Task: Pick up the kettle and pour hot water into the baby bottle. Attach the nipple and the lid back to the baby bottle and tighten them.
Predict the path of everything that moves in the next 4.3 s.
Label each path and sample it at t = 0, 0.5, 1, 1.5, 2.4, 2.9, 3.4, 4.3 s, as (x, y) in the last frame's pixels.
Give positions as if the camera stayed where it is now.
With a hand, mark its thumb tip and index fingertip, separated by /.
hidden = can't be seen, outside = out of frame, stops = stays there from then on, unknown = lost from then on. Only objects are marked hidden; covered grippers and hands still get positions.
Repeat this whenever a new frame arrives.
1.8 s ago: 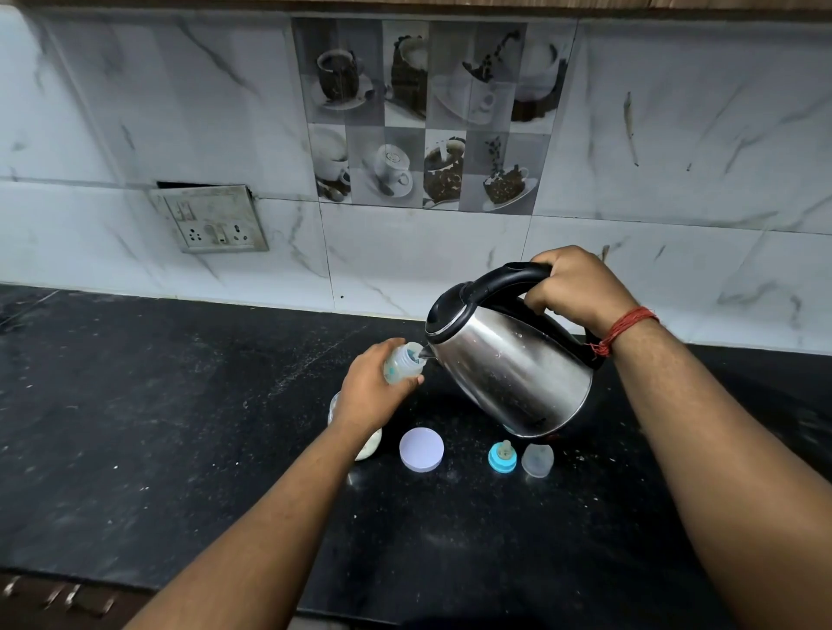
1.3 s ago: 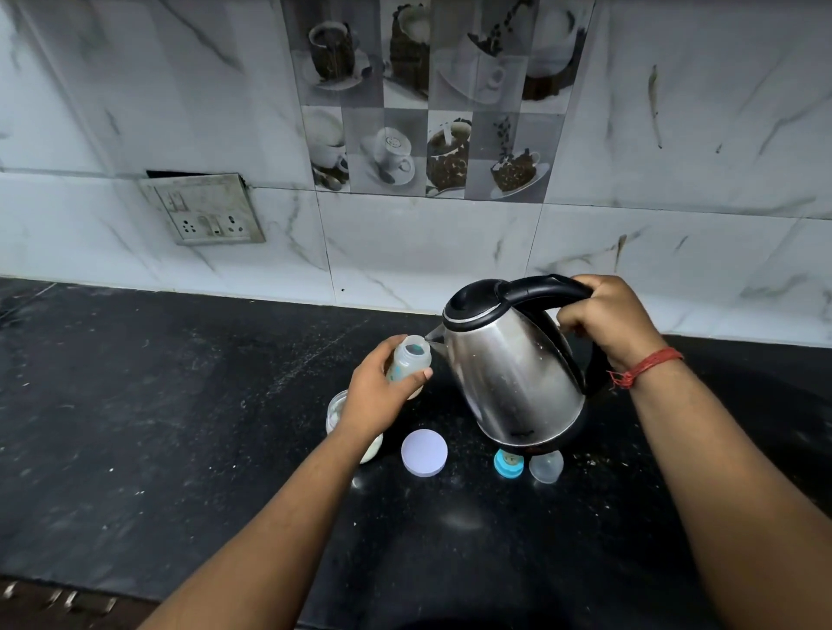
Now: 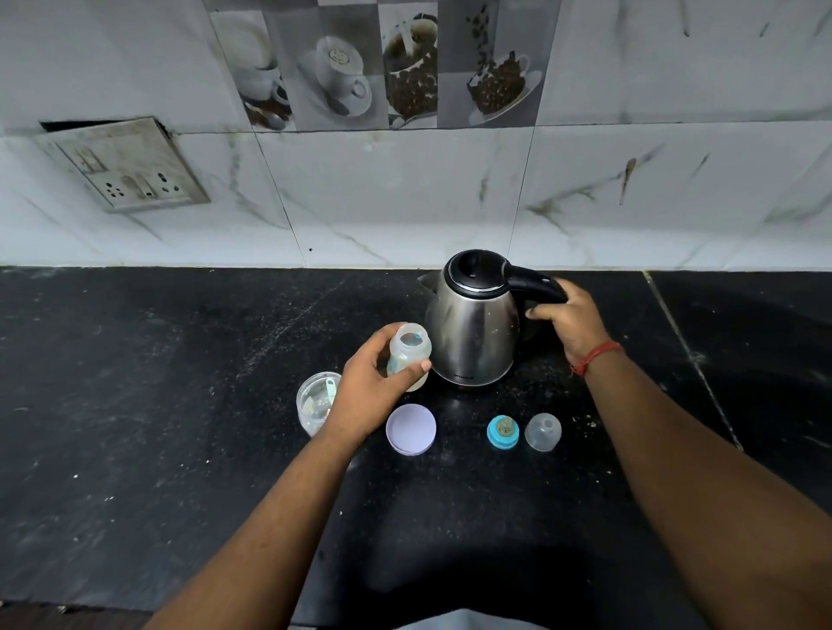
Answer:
clear baby bottle: (408, 357) (414, 373) (410, 402) (417, 422) (418, 418) (424, 403) (418, 399) (426, 397)
nipple with blue screw ring: (503, 431) (503, 431) (495, 431) (455, 385) (441, 396) (443, 382) (438, 378) (438, 366)
left hand: (426, 363)/(414, 330) (434, 380)/(421, 346) (429, 414)/(417, 375) (440, 434)/(427, 393) (452, 430)/(439, 379) (452, 412)/(439, 365) (451, 407)/(436, 360) (447, 398)/(440, 358)
right hand: (529, 322)/(527, 289) (520, 380)/(519, 364) (497, 443)/(494, 411) (451, 410)/(450, 367) (427, 417)/(445, 383) (446, 412)/(429, 337) (442, 403)/(420, 320) (424, 395)/(427, 324)

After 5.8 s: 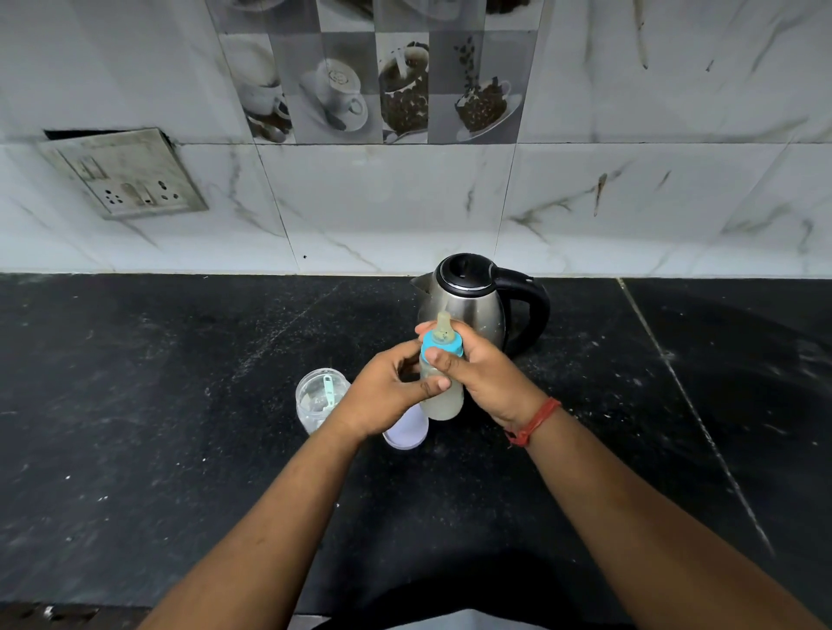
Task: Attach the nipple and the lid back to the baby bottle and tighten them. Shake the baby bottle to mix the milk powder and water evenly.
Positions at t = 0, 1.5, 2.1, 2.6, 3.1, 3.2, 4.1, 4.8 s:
clear baby bottle: (441, 386) (424, 409) (438, 407) (427, 398) (426, 394) (430, 395) (445, 400) (483, 371)
nipple with blue screw ring: (442, 342) (436, 376) (447, 378) (439, 376) (436, 369) (438, 370) (452, 361) (498, 329)
clear dome bottle cap: hidden hidden (504, 368) (454, 352) (444, 355) (444, 356) (455, 342) (510, 314)
left hand: (443, 381)/(444, 350) (444, 407)/(432, 370) (456, 410)/(443, 372) (450, 401)/(436, 365) (451, 393)/(437, 362) (454, 392)/(439, 364) (463, 385)/(458, 365) (433, 348)/(406, 283)
right hand: (426, 352)/(418, 332) (489, 385)/(496, 373) (500, 374)/(499, 347) (453, 365)/(439, 331) (444, 372)/(432, 336) (444, 373)/(434, 335) (439, 395)/(453, 316) (470, 364)/(507, 278)

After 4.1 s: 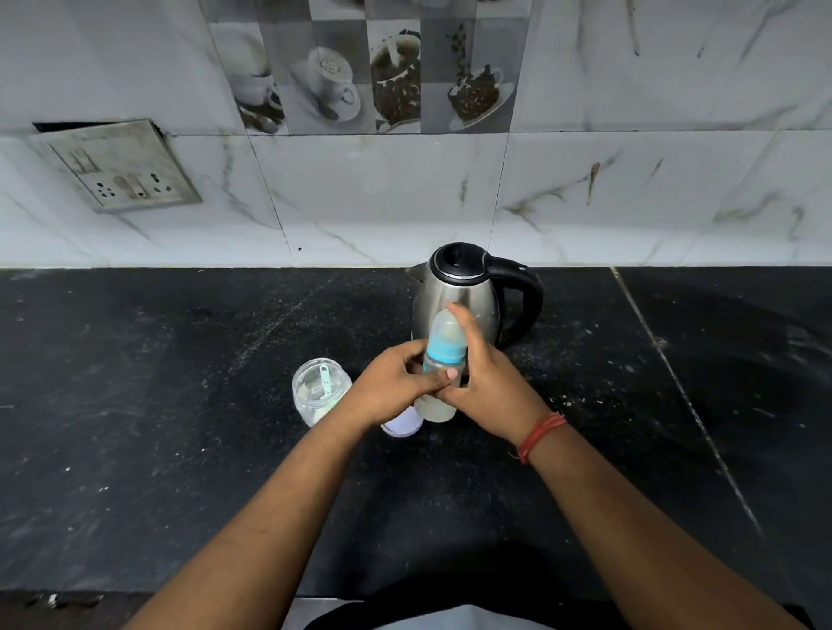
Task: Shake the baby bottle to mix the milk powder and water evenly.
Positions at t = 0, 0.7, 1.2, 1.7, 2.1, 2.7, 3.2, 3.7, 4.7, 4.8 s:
clear baby bottle: (439, 387) (477, 358) (517, 332) (492, 349) (530, 299) (527, 295) (487, 324) (486, 325) (491, 301) (524, 263)
nipple with blue screw ring: (446, 348) (491, 316) (555, 294) (523, 304) (583, 273) (578, 273) (514, 282) (516, 286) (521, 262) (573, 246)
clear dome bottle cap: (449, 329) (499, 294) (576, 274) (539, 283) (612, 263) (605, 263) (530, 262) (532, 265) (537, 243) (598, 237)
left hand: (457, 371)/(452, 353) (427, 336)/(400, 271) (435, 325)/(408, 255) (430, 329)/(401, 261) (426, 324)/(395, 257) (422, 315)/(393, 250) (420, 295)/(391, 232) (430, 285)/(401, 223) (427, 267)/(399, 208) (426, 266)/(397, 207)
right hand: (434, 382)/(447, 304) (464, 350)/(500, 265) (518, 315)/(592, 247) (493, 329)/(554, 255) (542, 280)/(621, 245) (539, 283)/(610, 244) (488, 309)/(531, 245) (487, 305)/(536, 241) (495, 282)/(539, 224) (531, 251)/(595, 214)

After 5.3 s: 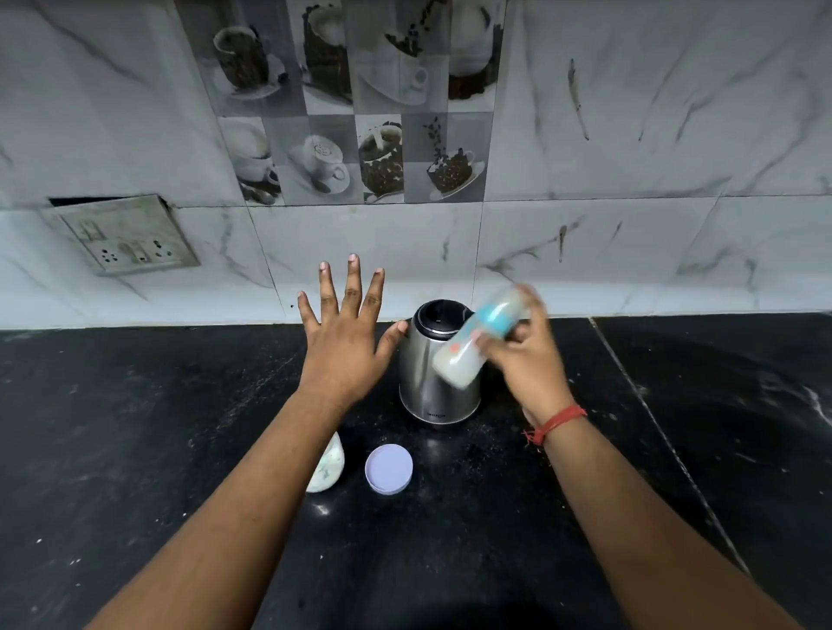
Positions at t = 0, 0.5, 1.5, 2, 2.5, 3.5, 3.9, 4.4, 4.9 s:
clear baby bottle: (469, 351) (441, 370) (458, 348) (458, 364) (508, 311) (472, 352) (500, 313) (472, 352) (478, 331)
nipple with blue screw ring: (497, 318) (459, 332) (484, 314) (476, 327) (553, 298) (491, 314) (538, 291) (492, 312) (511, 301)
clear dome bottle cap: (511, 303) (467, 312) (497, 296) (486, 308) (576, 290) (501, 295) (558, 280) (502, 293) (528, 289)
right hand: (474, 337)/(514, 286) (449, 353)/(476, 294) (461, 330)/(496, 280) (466, 342)/(498, 288) (513, 305)/(577, 273) (479, 331)/(506, 278) (509, 301)/(562, 265) (479, 333)/(502, 278) (486, 312)/(530, 265)

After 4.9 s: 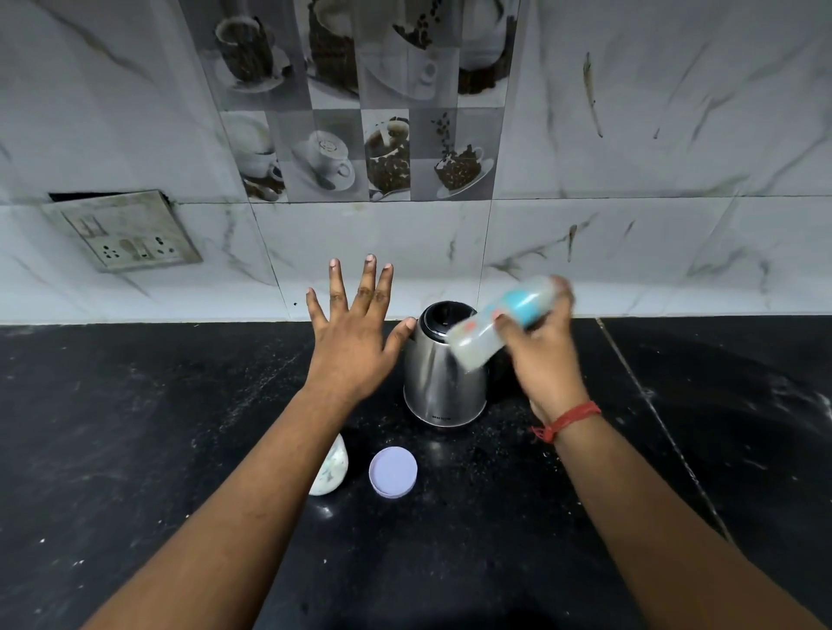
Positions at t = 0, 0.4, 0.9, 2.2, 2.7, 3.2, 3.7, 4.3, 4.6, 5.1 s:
clear baby bottle: (486, 336) (487, 347) (475, 341) (461, 376) (497, 312) (469, 362) (452, 363) (476, 339) (464, 342) (490, 312)
nipple with blue screw ring: (521, 307) (512, 308) (507, 311) (474, 336) (536, 287) (484, 320) (480, 329) (510, 312) (498, 314) (531, 291)
clear dome bottle cap: (539, 294) (525, 289) (525, 296) (482, 317) (559, 276) (493, 300) (497, 310) (530, 298) (518, 299) (553, 280)
right hand: (495, 317)/(542, 269) (492, 321)/(528, 270) (484, 325)/(527, 272) (465, 351)/(489, 292) (512, 300)/(564, 262) (469, 333)/(493, 278) (464, 340)/(500, 285) (487, 320)/(529, 276) (475, 323)/(519, 276) (502, 297)/(552, 266)

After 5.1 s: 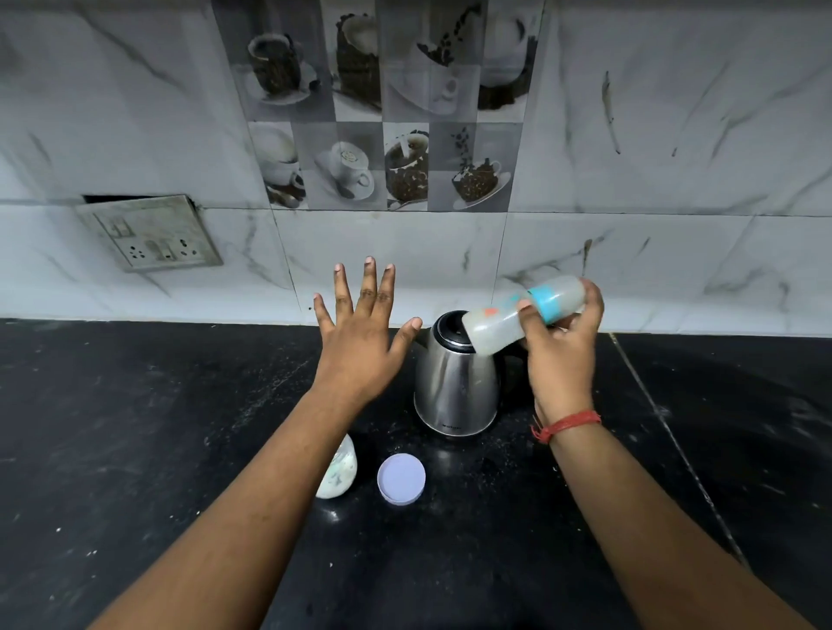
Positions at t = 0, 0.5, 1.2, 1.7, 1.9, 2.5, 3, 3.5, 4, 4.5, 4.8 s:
clear baby bottle: (503, 323) (482, 349) (512, 326) (474, 357) (455, 388) (471, 349) (512, 308) (468, 367) (500, 341) (547, 311) (542, 310)
nipple with blue screw ring: (545, 304) (513, 316) (556, 310) (496, 320) (465, 348) (499, 315) (552, 283) (488, 328) (534, 315) (592, 301) (588, 300)
clear dome bottle cap: (567, 294) (531, 299) (578, 301) (510, 299) (471, 327) (514, 299) (574, 270) (499, 309) (553, 303) (617, 294) (612, 295)
right hand: (515, 308)/(567, 279) (496, 325)/(535, 281) (527, 311)/(576, 282) (481, 329)/(512, 278) (458, 360)/(477, 301) (481, 327)/(513, 281) (532, 287)/(579, 258) (473, 339)/(502, 287) (511, 320)/(557, 280) (568, 298)/(621, 279) (557, 298)/(613, 276)

